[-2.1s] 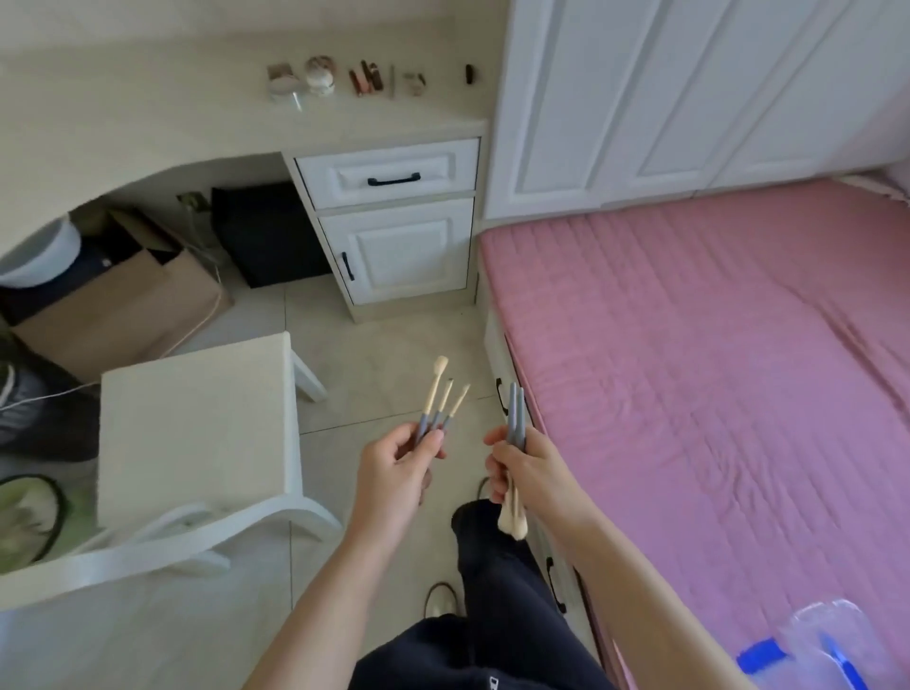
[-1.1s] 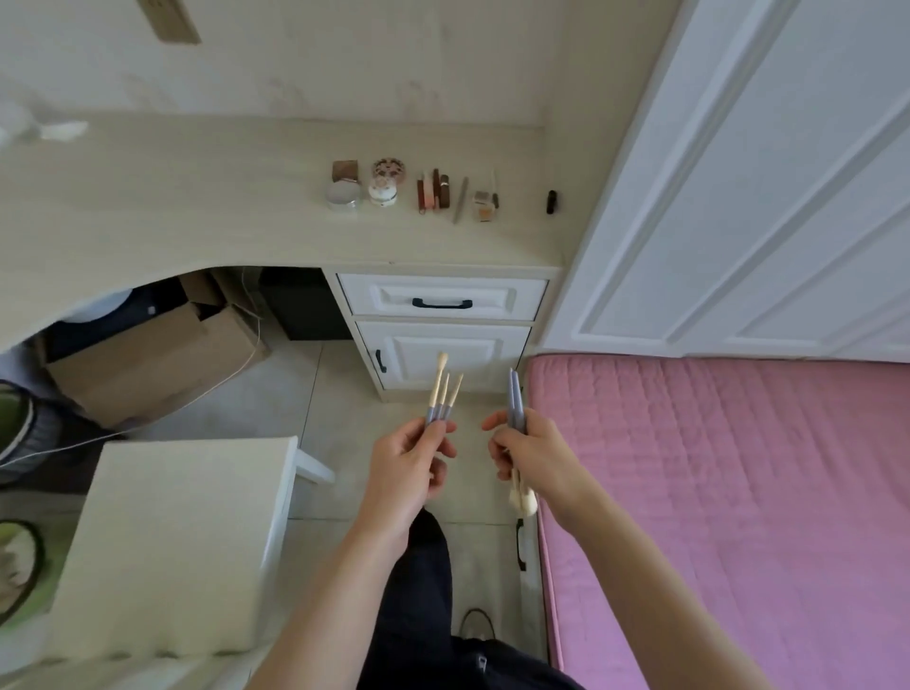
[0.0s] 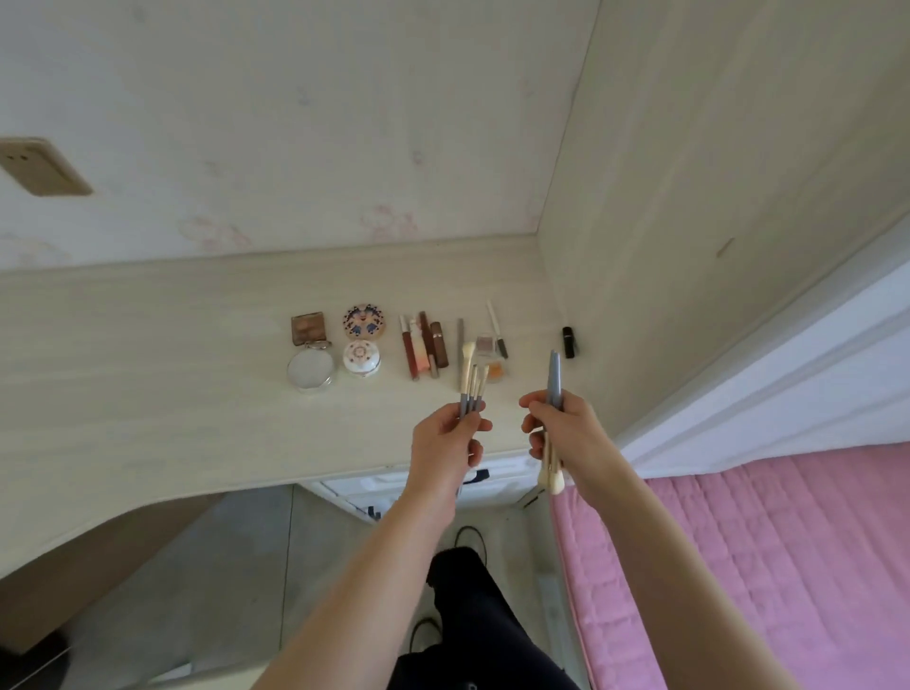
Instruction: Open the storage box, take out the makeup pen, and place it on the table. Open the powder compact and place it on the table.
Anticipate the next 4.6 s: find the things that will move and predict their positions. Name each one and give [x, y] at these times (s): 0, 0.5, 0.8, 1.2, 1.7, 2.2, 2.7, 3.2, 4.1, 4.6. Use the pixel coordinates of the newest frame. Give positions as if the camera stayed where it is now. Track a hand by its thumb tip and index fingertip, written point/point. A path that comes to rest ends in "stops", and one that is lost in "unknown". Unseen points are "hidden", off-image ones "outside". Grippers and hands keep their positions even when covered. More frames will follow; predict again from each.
bunch of thin gray-handled makeup brushes: [471, 403] [512, 351] [521, 350] [530, 353] [531, 348] [531, 345] [522, 347] stops
bunch of thicker gray-handled makeup brushes: [553, 420] [563, 340] [552, 342] [546, 349] [542, 348] stops
left hand: [472, 421]/[485, 410] [521, 352]/[527, 343] [531, 348]/[529, 342] [532, 356]/[538, 348] [534, 342]/[538, 342] [527, 336]/[536, 341] [489, 319]/[492, 310] [401, 344]/[411, 339] [290, 367]/[294, 348] [300, 372]/[303, 363]
right hand: [535, 408]/[521, 407] [555, 333]/[545, 326] [539, 337]/[540, 335] [540, 346]/[540, 345] [539, 339]/[537, 341] [550, 331]/[547, 331] [535, 319]/[535, 325] [452, 325]/[449, 320] [323, 352]/[342, 338] [313, 417]/[346, 381]

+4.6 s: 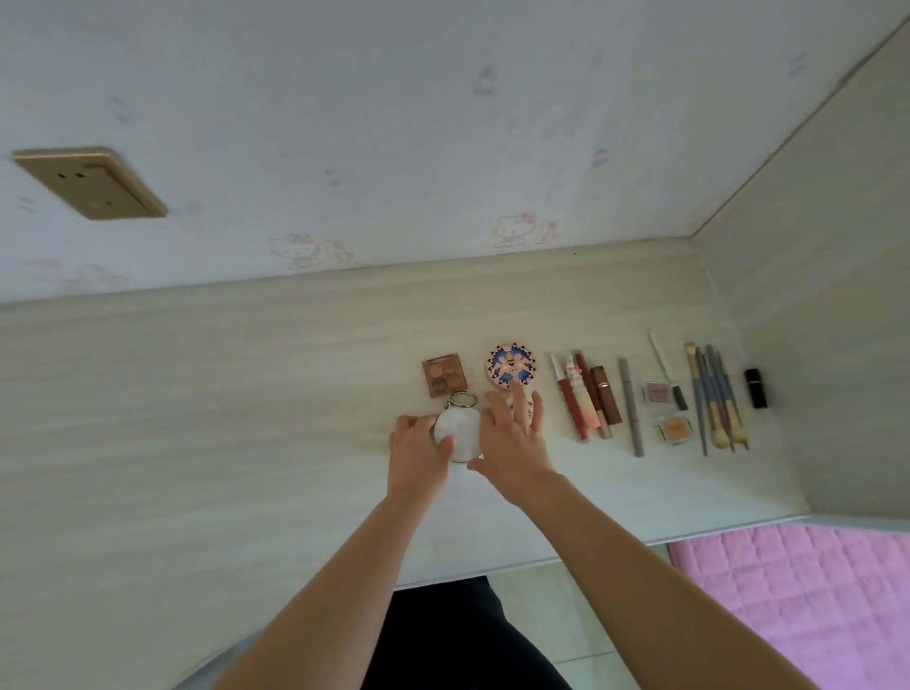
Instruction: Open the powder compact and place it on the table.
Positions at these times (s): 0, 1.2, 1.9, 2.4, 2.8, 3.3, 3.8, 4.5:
round silver compact: [459, 434] [313, 460] [188, 483] [196, 433] [207, 462] [198, 470] [193, 473] [189, 466]
left hand: [450, 439]/[444, 420] [297, 465]/[310, 433] [192, 530]/[191, 451] [209, 471]/[194, 408] [217, 493]/[204, 437] [200, 507]/[197, 441] [200, 502]/[196, 446] [204, 487]/[187, 441]
right hand: [473, 496]/[502, 446] [297, 482]/[298, 433] [178, 517]/[164, 446] [193, 459]/[170, 408] [205, 480]/[184, 443] [196, 487]/[194, 452] [196, 486]/[189, 457] [178, 460]/[167, 439]

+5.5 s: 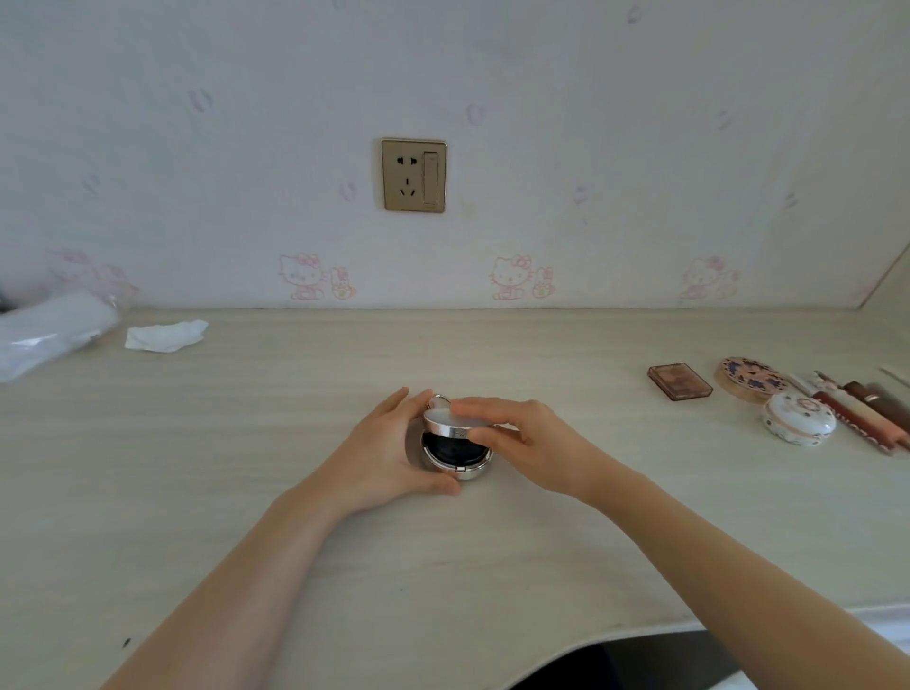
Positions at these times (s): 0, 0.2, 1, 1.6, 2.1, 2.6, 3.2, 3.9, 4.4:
round silver compact: [456, 445] [455, 448] [457, 431] [452, 428] [452, 429] [454, 424] [449, 413] [423, 366] [408, 341]
left hand: [464, 488]/[438, 385] [440, 459]/[412, 394] [444, 468]/[449, 465] [441, 465]/[449, 445] [444, 463]/[450, 448] [446, 457]/[452, 444] [437, 446]/[441, 408] [421, 387]/[417, 366] [403, 357]/[396, 342]
right hand: [474, 430]/[451, 407] [469, 434]/[449, 411] [463, 390]/[439, 375] [457, 373]/[438, 370] [458, 370]/[437, 370] [458, 388]/[437, 378] [481, 413]/[493, 377] [426, 386]/[435, 368] [414, 355]/[421, 335]

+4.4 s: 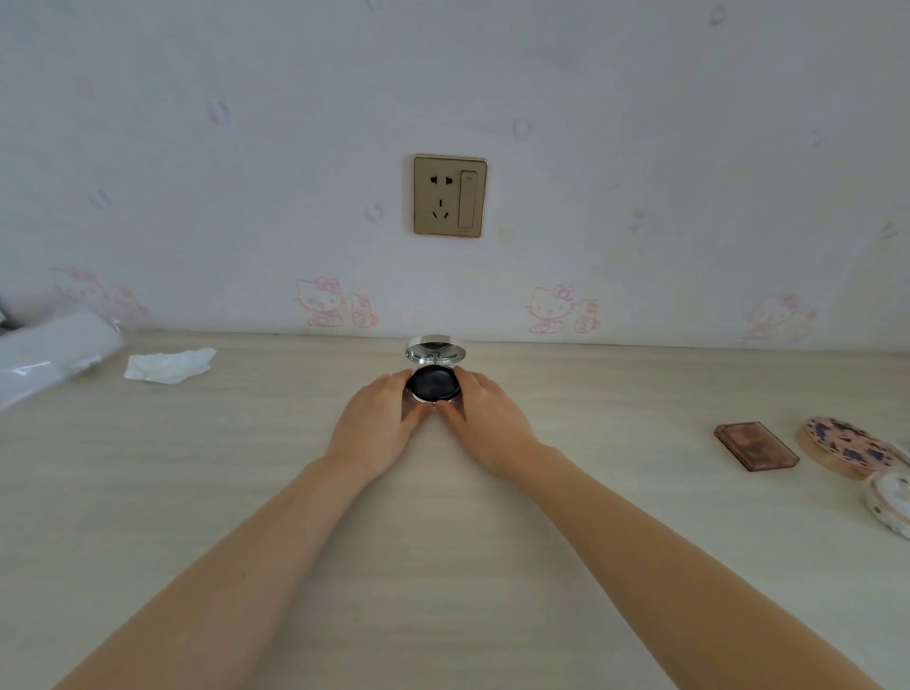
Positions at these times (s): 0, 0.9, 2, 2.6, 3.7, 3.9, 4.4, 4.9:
rose-gold compact with blue patterned lid: [847, 445] [847, 445] [837, 441] [842, 428] [646, 434] [591, 452] [540, 482] [536, 487]
left hand: [428, 401]/[421, 381] [462, 426]/[450, 388] [827, 451]/[787, 414] [862, 446]/[807, 410] [639, 425]/[643, 449] [590, 456]/[600, 461] [540, 521]/[529, 456] [530, 532]/[520, 452]
right hand: [440, 399]/[449, 374] [524, 438]/[526, 394] [873, 438]/[879, 446] [868, 420]/[868, 423] [660, 458]/[662, 445] [602, 484]/[609, 468] [526, 543]/[542, 441] [541, 544]/[522, 446]

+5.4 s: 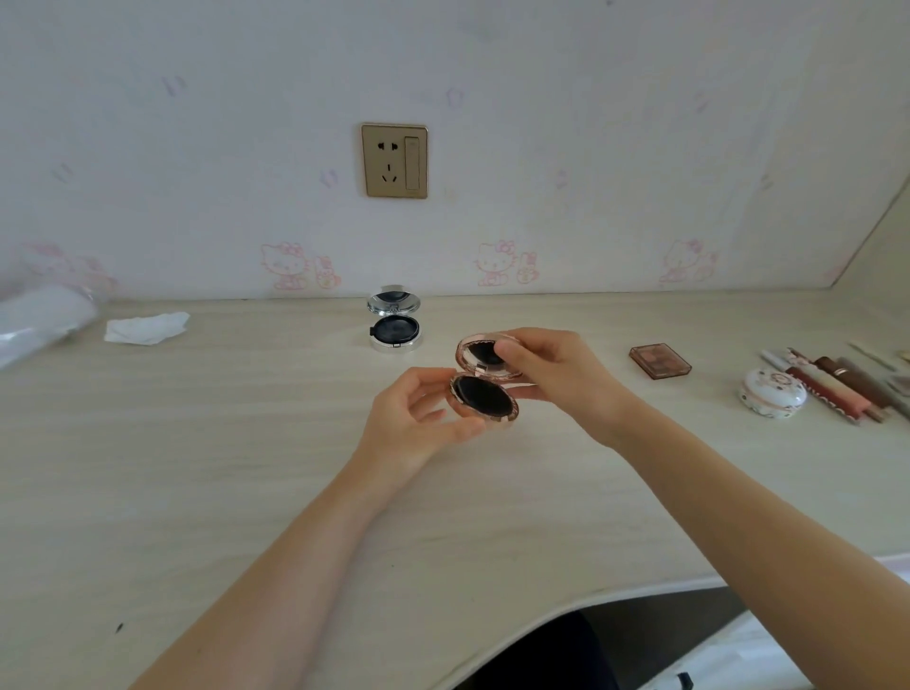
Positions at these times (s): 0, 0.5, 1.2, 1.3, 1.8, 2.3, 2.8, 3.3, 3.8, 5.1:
rose-gold compact with blue patterned lid: [485, 386] [483, 413] [483, 411] [479, 409] [475, 408] [475, 409] [475, 408] [469, 373] [455, 334] [454, 328]
left hand: [483, 426]/[459, 374] [494, 453]/[486, 398] [487, 446]/[479, 403] [485, 446]/[474, 400] [490, 445]/[474, 408] [492, 443]/[477, 407] [486, 439]/[468, 403] [475, 395]/[463, 374] [448, 363]/[445, 361] [456, 368]/[461, 364]
right hand: [501, 347]/[478, 347] [489, 367]/[473, 369] [493, 354]/[476, 373] [489, 353]/[470, 370] [490, 352]/[470, 350] [501, 414]/[504, 350] [488, 427]/[499, 354] [474, 392]/[491, 325] [460, 348]/[473, 295] [469, 298]/[465, 288]

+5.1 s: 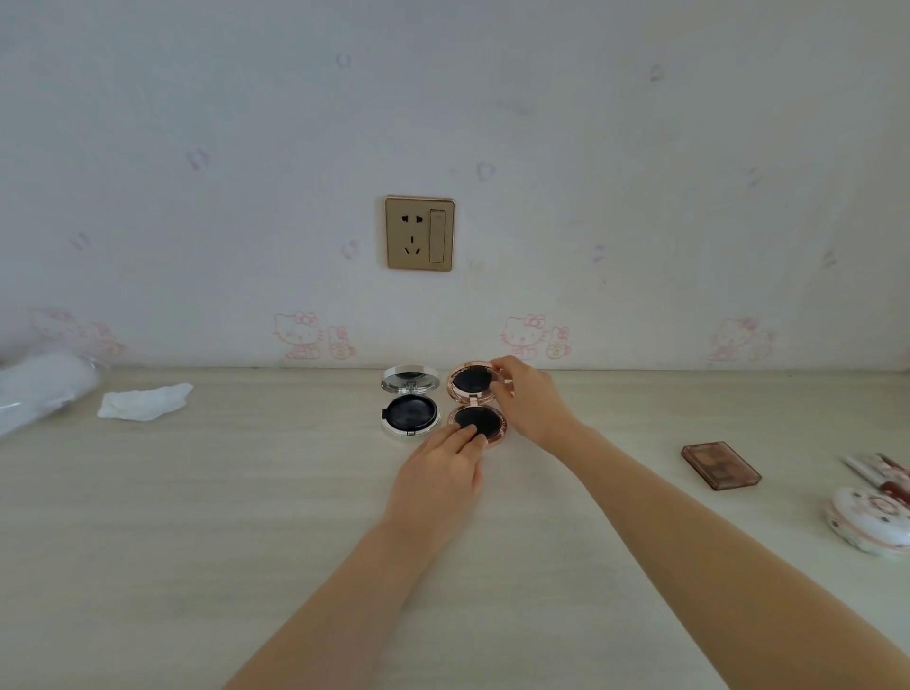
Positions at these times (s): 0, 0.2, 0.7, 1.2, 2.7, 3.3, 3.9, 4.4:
round white floral compact: [870, 519] [870, 519] [870, 519] [870, 519] [757, 500] [570, 501] [512, 520] [517, 531]
left hand: [478, 466]/[483, 457] [466, 487]/[479, 443] [536, 490]/[550, 464] [781, 532]/[781, 489] [755, 520]/[751, 486] [542, 493]/[563, 490] [515, 542]/[506, 505] [515, 567]/[507, 511]
right hand: [495, 380]/[491, 367] [510, 389]/[513, 365] [640, 470]/[627, 436] [856, 514]/[840, 468] [763, 504]/[764, 517] [597, 516]/[568, 478] [509, 544]/[506, 504] [510, 566]/[520, 509]

